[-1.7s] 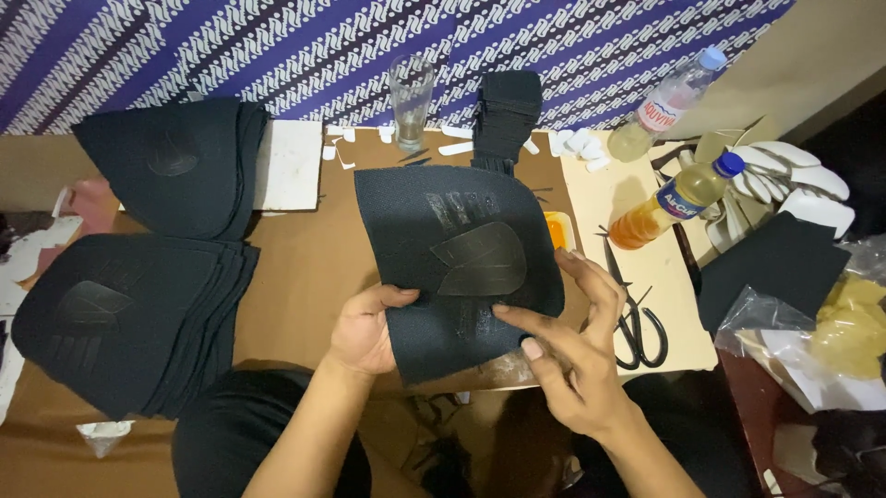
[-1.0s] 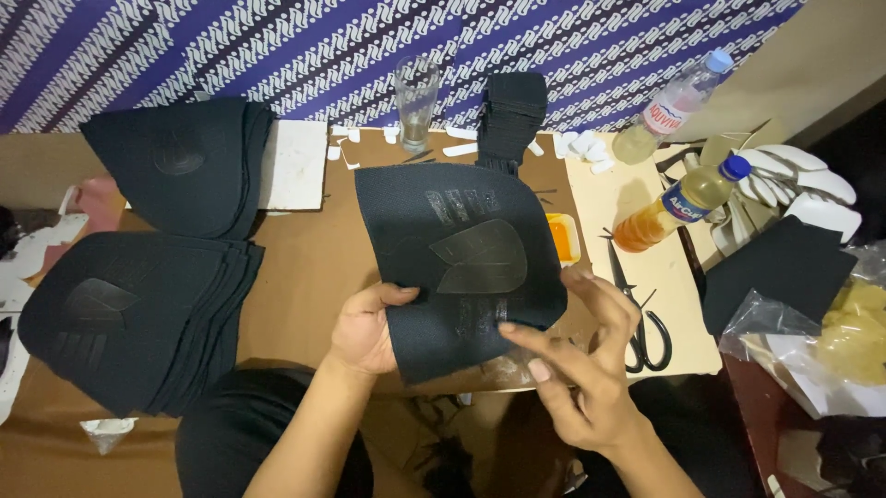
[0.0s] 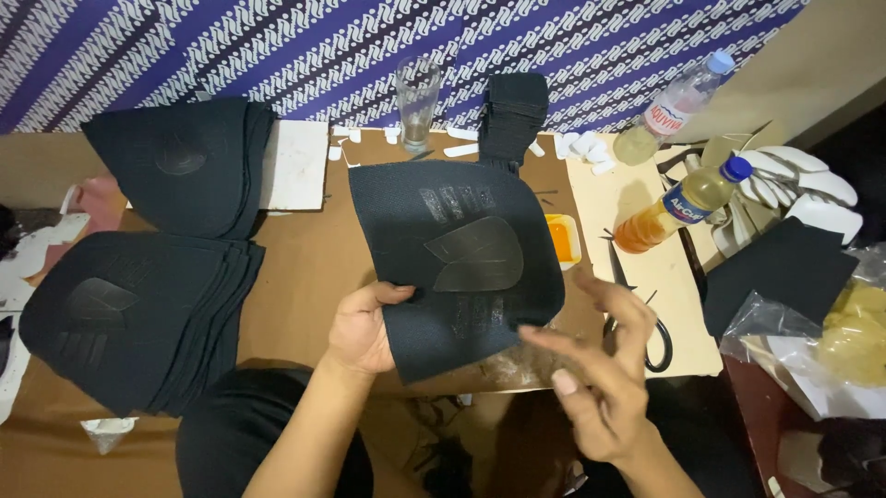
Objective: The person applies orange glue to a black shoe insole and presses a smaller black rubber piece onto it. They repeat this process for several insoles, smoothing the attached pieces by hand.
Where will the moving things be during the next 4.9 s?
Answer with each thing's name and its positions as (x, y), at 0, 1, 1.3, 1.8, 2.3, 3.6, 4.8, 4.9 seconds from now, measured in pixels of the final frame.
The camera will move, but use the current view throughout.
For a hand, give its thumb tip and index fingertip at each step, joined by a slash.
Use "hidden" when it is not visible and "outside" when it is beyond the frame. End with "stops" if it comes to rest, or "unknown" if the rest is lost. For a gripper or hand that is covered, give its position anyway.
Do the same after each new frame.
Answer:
black fabric shoe panel with rubber patch: (455, 263) (461, 268) (459, 267) (461, 268) (458, 266) (335, 188) stops
left hand: (407, 292)/(440, 261) (400, 300)/(432, 265) (396, 297)/(432, 271) (400, 300)/(433, 264) (395, 296)/(431, 271) (347, 204)/(355, 191) (185, 160)/(95, 187) (187, 160)/(82, 182)
right hand: (561, 372)/(533, 333) (546, 355)/(518, 317) (544, 363)/(515, 323) (551, 353)/(523, 315) (545, 362)/(514, 329) (664, 265)/(697, 243) (634, 262)/(665, 234) (632, 262)/(662, 234)

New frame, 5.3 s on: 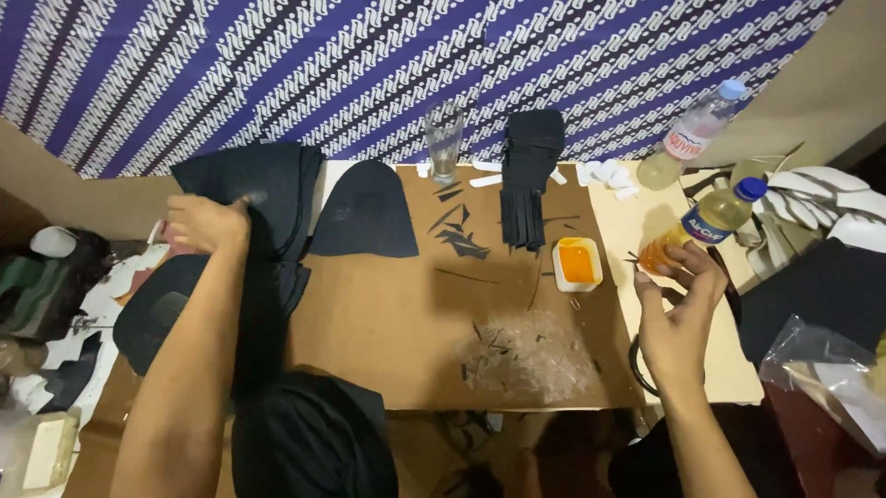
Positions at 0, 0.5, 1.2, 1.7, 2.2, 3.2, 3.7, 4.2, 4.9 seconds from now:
black fabric shoe panel with rubber patch: (249, 191) (298, 180) (452, 276) (463, 275) (451, 279) (447, 273) (451, 310) (514, 275) (483, 270)
left hand: (245, 198)/(184, 205) (295, 169)/(250, 175) (436, 293)/(434, 262) (442, 298)/(443, 259) (416, 276)/(429, 260) (411, 264)/(427, 253) (417, 280)/(435, 265) (506, 332)/(513, 330) (498, 323)/(502, 292)
right hand: (645, 279)/(669, 253) (582, 296)/(591, 265) (563, 277)/(572, 267) (579, 285)/(585, 290) (584, 291)/(601, 283) (501, 337)/(543, 284) (520, 358)/(553, 305) (527, 336)/(554, 299) (528, 331)/(519, 306)

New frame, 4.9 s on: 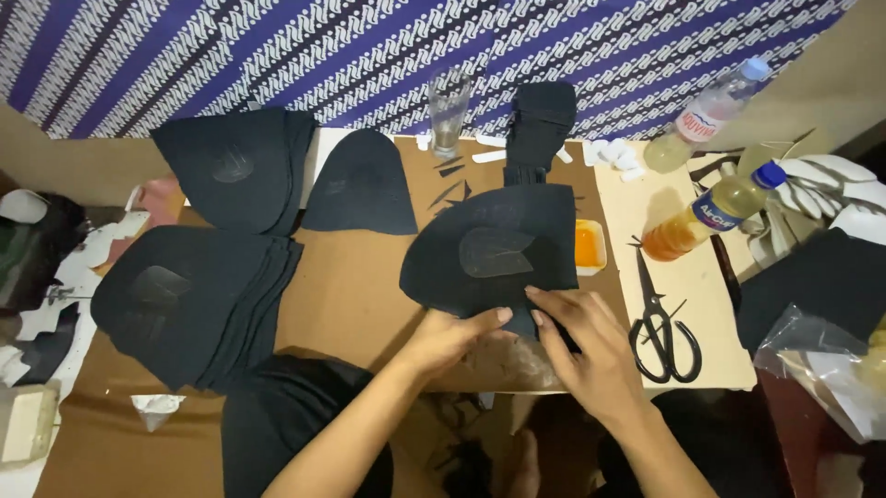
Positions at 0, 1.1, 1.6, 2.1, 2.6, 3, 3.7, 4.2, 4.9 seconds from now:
left hand: (505, 310)/(509, 277) (514, 328)/(516, 284) (512, 328)/(518, 286) (507, 325)/(516, 292) (502, 323)/(512, 284) (504, 323)/(512, 286) (514, 332)/(524, 294) (510, 327)/(518, 289) (516, 336)/(522, 297)
right hand: (540, 321)/(531, 295) (549, 324)/(534, 293) (546, 329)/(532, 297) (543, 337)/(528, 310) (541, 346)/(527, 322) (548, 343)/(538, 304) (529, 338)/(522, 296) (531, 344)/(519, 306) (537, 328)/(527, 305)

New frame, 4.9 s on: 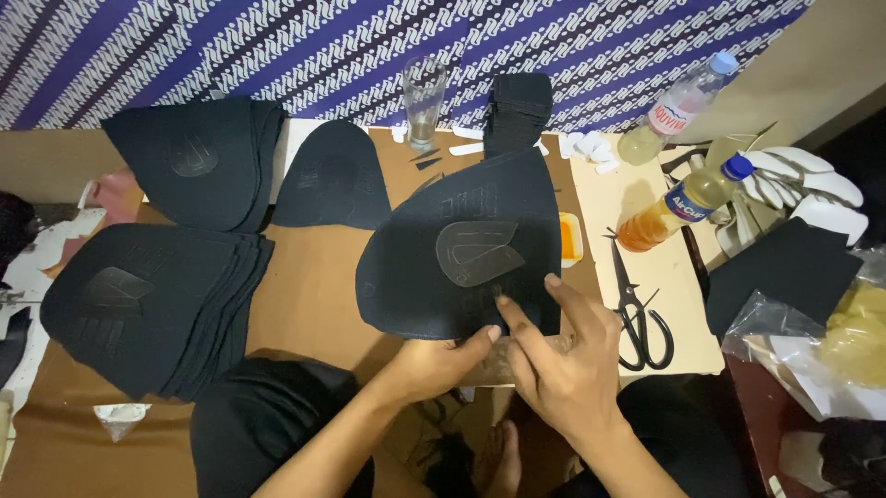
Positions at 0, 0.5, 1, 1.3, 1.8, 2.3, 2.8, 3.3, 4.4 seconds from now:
black fabric shoe panel with rubber patch: (471, 252) (474, 254) (471, 253) (477, 255) (470, 250) (439, 223) (429, 218) (442, 217) (476, 243)
left hand: (495, 331)/(500, 291) (492, 330)/(498, 284) (490, 328)/(501, 292) (494, 332)/(502, 289) (486, 324)/(496, 295) (435, 268)/(442, 239) (406, 238)/(413, 213) (423, 252)/(421, 215) (471, 301)/(479, 263)
right hand: (516, 322)/(505, 299) (521, 331)/(499, 294) (523, 343)/(498, 314) (527, 336)/(506, 296) (551, 353)/(534, 335) (590, 257)/(580, 236) (556, 249)/(550, 244) (567, 267)/(572, 267) (515, 320)/(497, 284)

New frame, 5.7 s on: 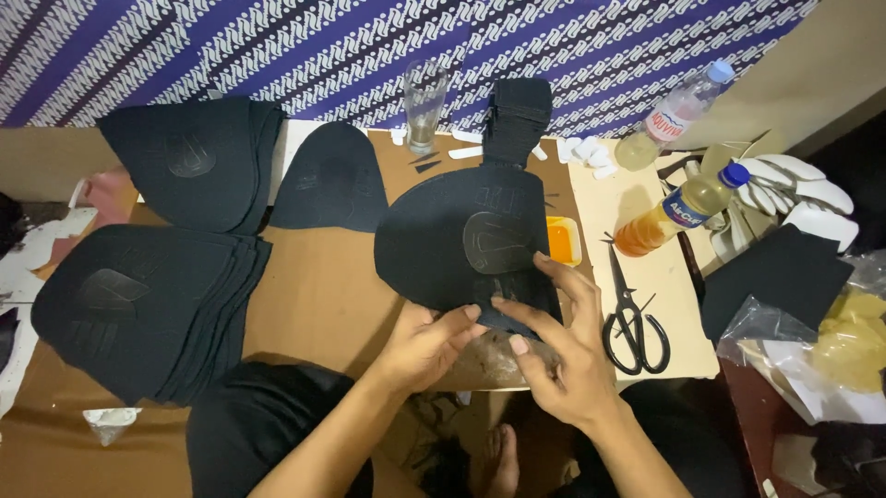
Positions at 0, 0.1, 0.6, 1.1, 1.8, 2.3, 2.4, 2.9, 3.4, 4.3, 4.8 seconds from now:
black fabric shoe panel with rubber patch: (473, 246) (474, 246) (473, 247) (468, 243) (471, 247) (470, 246) (470, 246) (465, 246) (452, 231) (507, 280) (436, 294)
left hand: (473, 308)/(478, 262) (474, 310)/(478, 265) (475, 310)/(480, 271) (473, 313)/(474, 273) (483, 319)/(483, 267) (484, 318)/(483, 262) (484, 317)/(483, 261) (482, 317)/(485, 265) (459, 297)/(459, 264) (366, 260)/(435, 249) (386, 286)/(345, 278)
right hand: (518, 334)/(499, 301) (519, 335)/(502, 296) (517, 339)/(499, 295) (536, 351)/(516, 306) (512, 351)/(491, 300) (512, 353)/(496, 310) (510, 351)/(495, 303) (513, 357)/(496, 312) (630, 333)/(700, 306) (602, 268)/(699, 215) (598, 270)/(600, 238)

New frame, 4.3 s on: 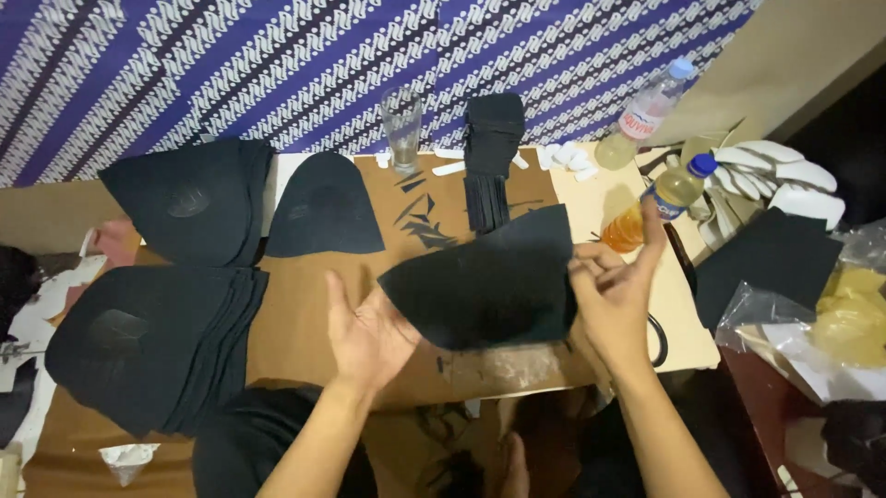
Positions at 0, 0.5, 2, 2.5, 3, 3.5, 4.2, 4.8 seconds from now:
black fabric shoe panel with rubber patch: (487, 286) (427, 308) (436, 308) (431, 307) (415, 311) (412, 266) (483, 264) (451, 237)
left hand: (354, 279)/(418, 263) (378, 303)/(337, 299) (416, 284)/(411, 274) (402, 308)/(365, 286) (410, 303)/(393, 298) (382, 279)/(390, 247) (416, 269)/(450, 259) (415, 272)/(433, 247)
right hand: (575, 267)/(659, 207) (582, 271)/(582, 239) (532, 271)/(548, 248) (539, 258)/(544, 254) (558, 269)/(563, 261) (556, 274)/(571, 274) (577, 256)/(685, 221) (524, 290)/(589, 244)

